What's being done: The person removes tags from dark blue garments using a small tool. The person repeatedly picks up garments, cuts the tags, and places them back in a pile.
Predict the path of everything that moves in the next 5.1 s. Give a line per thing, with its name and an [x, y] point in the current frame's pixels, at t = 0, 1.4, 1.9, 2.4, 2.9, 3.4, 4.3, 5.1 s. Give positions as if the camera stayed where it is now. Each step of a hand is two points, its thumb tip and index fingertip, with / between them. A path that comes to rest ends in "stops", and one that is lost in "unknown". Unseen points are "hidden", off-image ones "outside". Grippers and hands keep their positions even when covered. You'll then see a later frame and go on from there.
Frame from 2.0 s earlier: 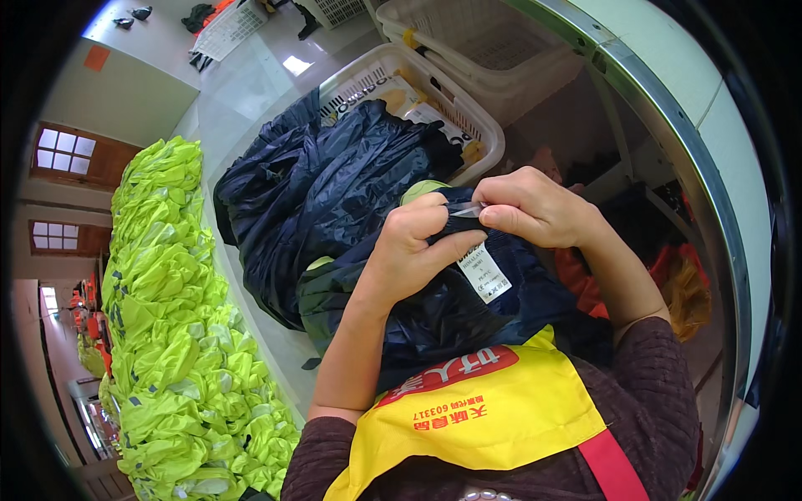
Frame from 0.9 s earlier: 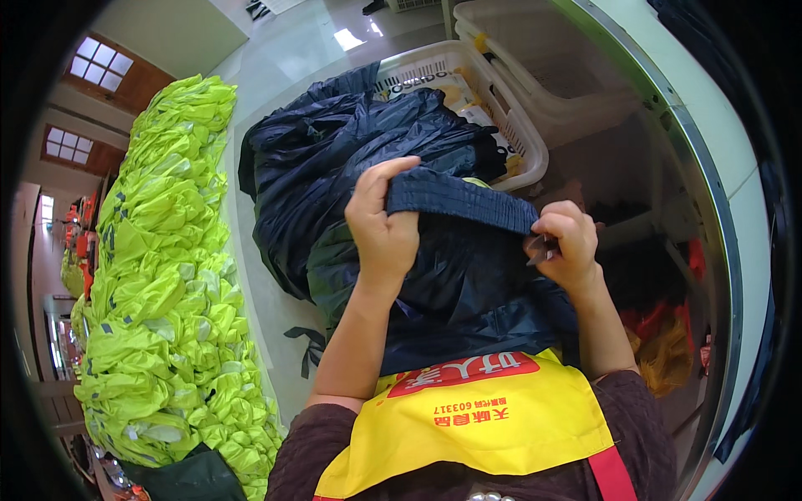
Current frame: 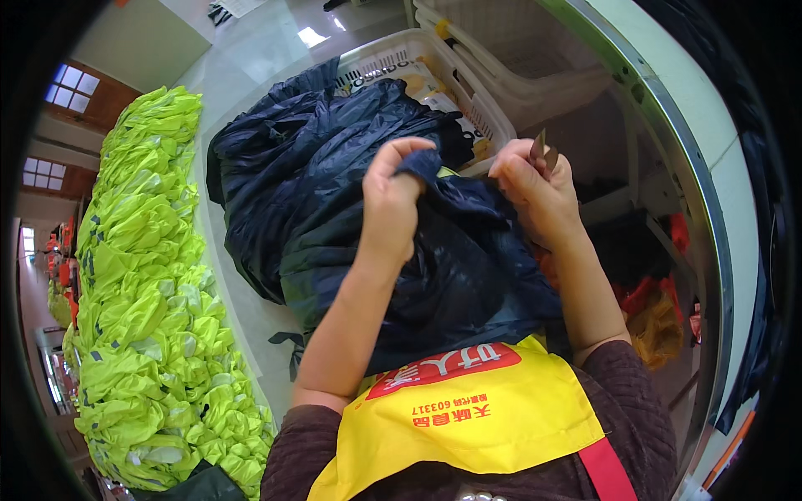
small metal thread snips: [543, 153] [509, 157] [522, 162] [451, 198] [451, 198] [490, 187] [539, 196] [517, 189]
dark blue rain pants: [432, 263] [475, 268] [469, 272] [467, 277] [477, 277] [464, 273] [419, 266] [433, 258]
left hand: [422, 162]/[430, 145] [432, 179]/[437, 154] [428, 190]/[423, 170] [411, 188]/[414, 174] [421, 188]/[429, 174] [459, 165]/[452, 123] [364, 231]/[363, 240] [457, 302]/[464, 286]
right hand: [500, 171]/[493, 168] [482, 173]/[486, 193] [485, 173]/[488, 193] [461, 214]/[463, 191] [459, 209]/[463, 194] [465, 211]/[476, 189] [516, 197]/[526, 194] [569, 168]/[572, 175]

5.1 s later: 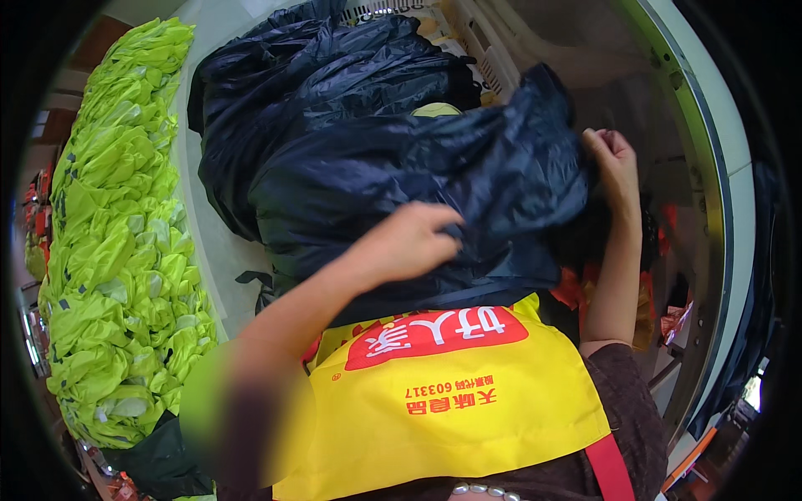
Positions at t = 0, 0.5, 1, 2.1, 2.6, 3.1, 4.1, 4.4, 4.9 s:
small metal thread snips: [526, 143] [513, 139] hidden [449, 217] [465, 214] [474, 213] [479, 87] [576, 44] [583, 75]
dark blue rain pants: [432, 194] [428, 208] [443, 180] [381, 224] [388, 246] [388, 246] [388, 246] [388, 246] hidden
dark blue rain pants: hidden hidden hidden [335, 109] [335, 109] [361, 90] [367, 153] [407, 144] [444, 182]
left hand: [455, 247]/[463, 231] [366, 145]/[363, 115] [264, 222]/[265, 219] [286, 194]/[278, 178] [252, 233]/[253, 231] [317, 130]/[309, 113] [289, 189]/[329, 161] [281, 193]/[280, 185] [421, 124]/[428, 141]
right hand: [588, 131]/[589, 140] [500, 149]/[513, 163] [577, 151]/[588, 145] [452, 223]/[441, 218] [463, 221]/[453, 220] [469, 219]/[459, 215] [460, 83]/[460, 93] [540, 46]/[541, 35] [568, 72]/[569, 61]

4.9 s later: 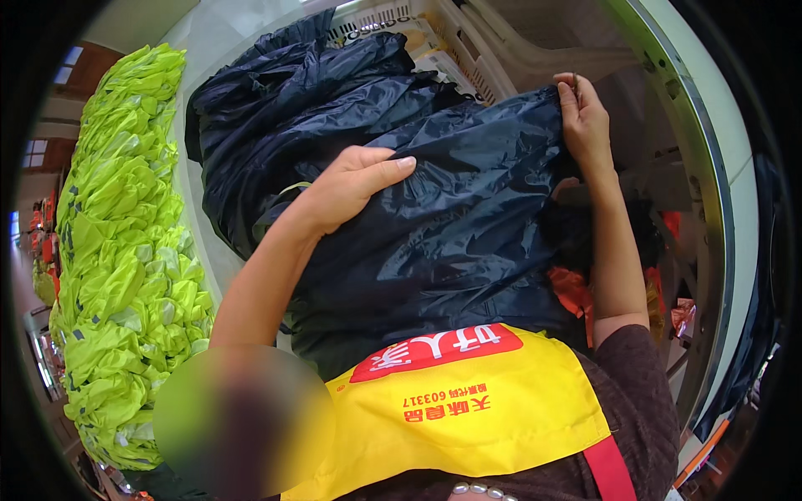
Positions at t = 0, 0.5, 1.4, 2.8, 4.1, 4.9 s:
small metal thread snips: [575, 88] [450, 279] [477, 133] [572, 169] [585, 179] [517, 180]
dark blue rain pants: [439, 219] [423, 218] [414, 229] [437, 248] [484, 242] [446, 251]
left hand: [410, 166]/[419, 179] [389, 154]/[419, 166] [497, 317]/[492, 296] [376, 292]/[389, 283] [419, 214]/[453, 179] [320, 93]/[352, 63]
right hand: [559, 86]/[560, 74] [457, 265]/[445, 256] [485, 139]/[481, 132] [560, 176]/[546, 172] [541, 203]/[539, 171] [497, 211]/[480, 172]

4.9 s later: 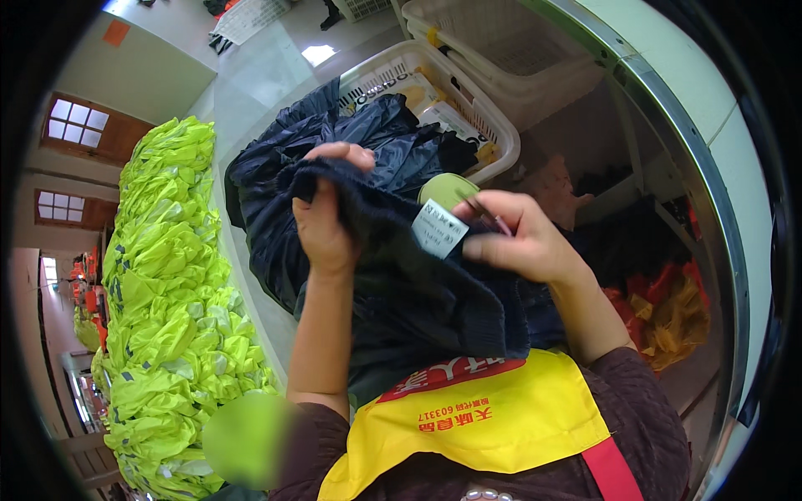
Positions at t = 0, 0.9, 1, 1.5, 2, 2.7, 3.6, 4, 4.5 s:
small metal thread snips: [482, 213] [523, 192] [526, 190] [482, 184] [462, 171] [428, 150] [414, 124] [421, 159] [461, 193]
dark blue rain pants: [414, 276] [422, 290] [429, 266] [437, 292] [439, 307] [439, 288] [441, 272] [438, 280] [432, 292]
left hand: [321, 176]/[341, 148] [409, 252]/[423, 208] [377, 249]/[411, 201] [361, 269]/[398, 243] [429, 252]/[403, 197] [433, 236]/[424, 249] [440, 237]/[429, 206] [442, 207]/[436, 210] [444, 219]/[436, 206]
right hand: [467, 241]/[453, 213] [458, 229]/[461, 215] [498, 216]/[499, 209] [462, 207]/[466, 198] [446, 194]/[467, 180] [429, 193]/[444, 160] [392, 143]/[406, 165] [411, 176]/[394, 186] [418, 203]/[415, 187]

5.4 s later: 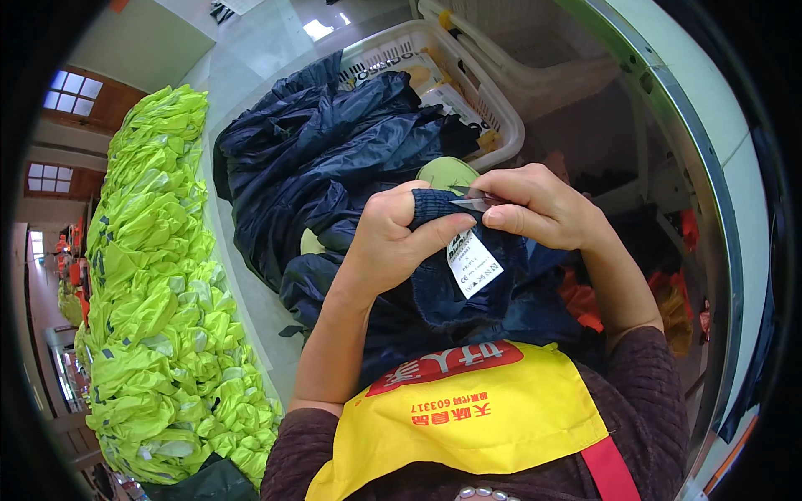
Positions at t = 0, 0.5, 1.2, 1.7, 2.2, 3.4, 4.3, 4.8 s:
small metal thread snips: [474, 200] [477, 208] [465, 202] [481, 198] [497, 193] hidden [450, 279] [471, 192]
dark blue rain pants: [445, 282] [449, 290] [451, 291] [458, 287] [458, 292] [479, 289] [383, 290] [409, 287]
left hand: [464, 224]/[463, 212] [477, 239]/[477, 224] [480, 248]/[476, 237] [476, 239]/[475, 228] [471, 236]/[467, 229] [458, 264]/[452, 238] [345, 200]/[366, 189] [393, 207]/[407, 214]
right hand: [487, 219]/[479, 206] [493, 221]/[485, 215] [489, 214]/[481, 213] [469, 166]/[467, 157] [480, 210]/[494, 200] [467, 163]/[451, 161] [437, 256]/[430, 250] [423, 252]/[413, 203]

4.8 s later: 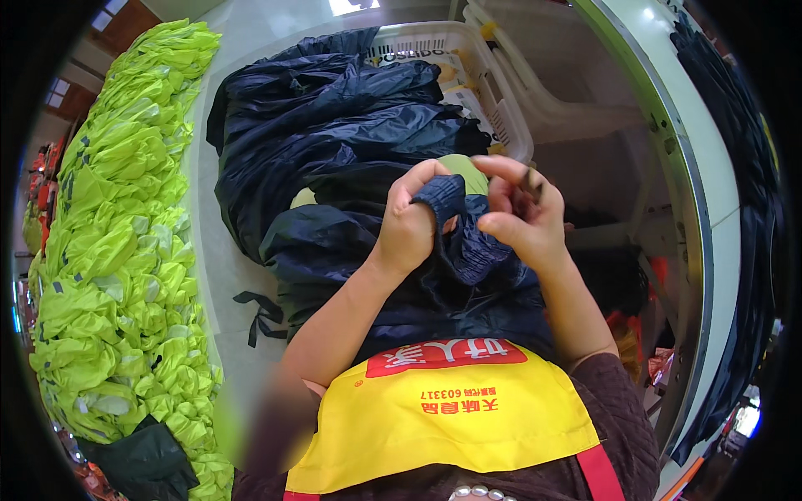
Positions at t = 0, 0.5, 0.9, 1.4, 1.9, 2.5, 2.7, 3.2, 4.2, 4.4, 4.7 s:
small metal thread snips: [530, 187] [553, 218] [524, 199] [554, 164] [573, 171] [544, 150] [522, 169] [469, 213] [480, 228] [480, 230] [517, 204]
dark blue rain pants: [439, 263] [447, 266] [458, 264] [463, 262] [465, 264] [462, 267] [458, 266] [459, 274] [465, 280] stops
left hand: [445, 180]/[453, 192] [468, 160]/[473, 156] [472, 189]/[468, 188] [436, 185]/[457, 197] [449, 201]/[455, 208] [428, 191]/[445, 207] [421, 192]/[437, 208] [441, 196]/[462, 216] [465, 224]/[470, 225] [469, 220]/[471, 225] [469, 218]/[474, 225]
right hand: [470, 230]/[470, 182] [515, 218]/[522, 214] [478, 227]/[478, 170] [504, 177]/[504, 165] [531, 184]/[524, 182] [515, 161]/[501, 158] [530, 178]/[506, 182] [483, 230]/[480, 217] [490, 246]/[491, 248] [492, 244]/[495, 249] [505, 233]/[507, 226]

